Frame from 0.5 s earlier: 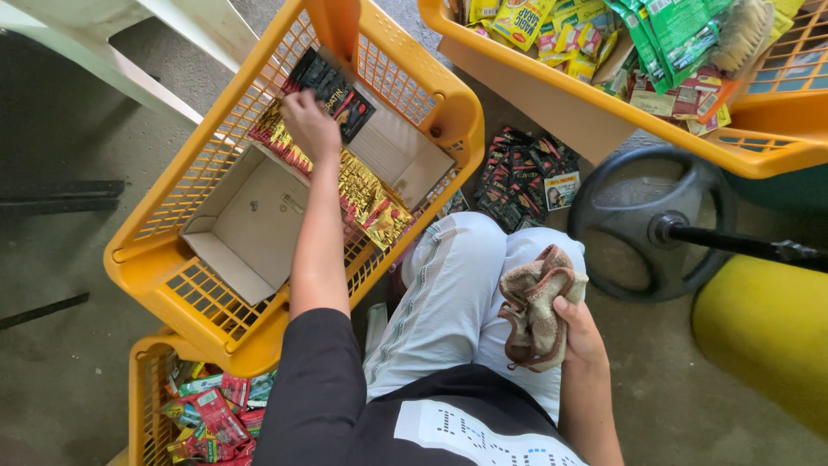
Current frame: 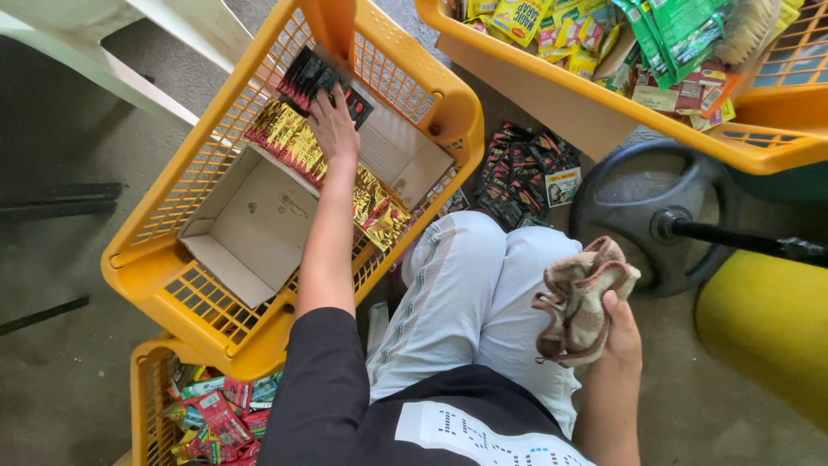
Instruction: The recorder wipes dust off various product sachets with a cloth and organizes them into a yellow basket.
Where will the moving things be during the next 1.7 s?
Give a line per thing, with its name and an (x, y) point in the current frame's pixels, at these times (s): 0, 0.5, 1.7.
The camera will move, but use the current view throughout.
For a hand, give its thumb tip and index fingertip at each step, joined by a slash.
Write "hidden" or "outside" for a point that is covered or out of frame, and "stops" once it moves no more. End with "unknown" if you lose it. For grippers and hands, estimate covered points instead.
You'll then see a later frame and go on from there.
brown and beige cloth: (583, 302) (650, 274) hidden
left hand: (349, 127)/(333, 84) (347, 124)/(329, 84) (409, 275)/(413, 277)
right hand: (608, 296)/(585, 266) (690, 259)/(660, 234) (532, 158)/(537, 149)

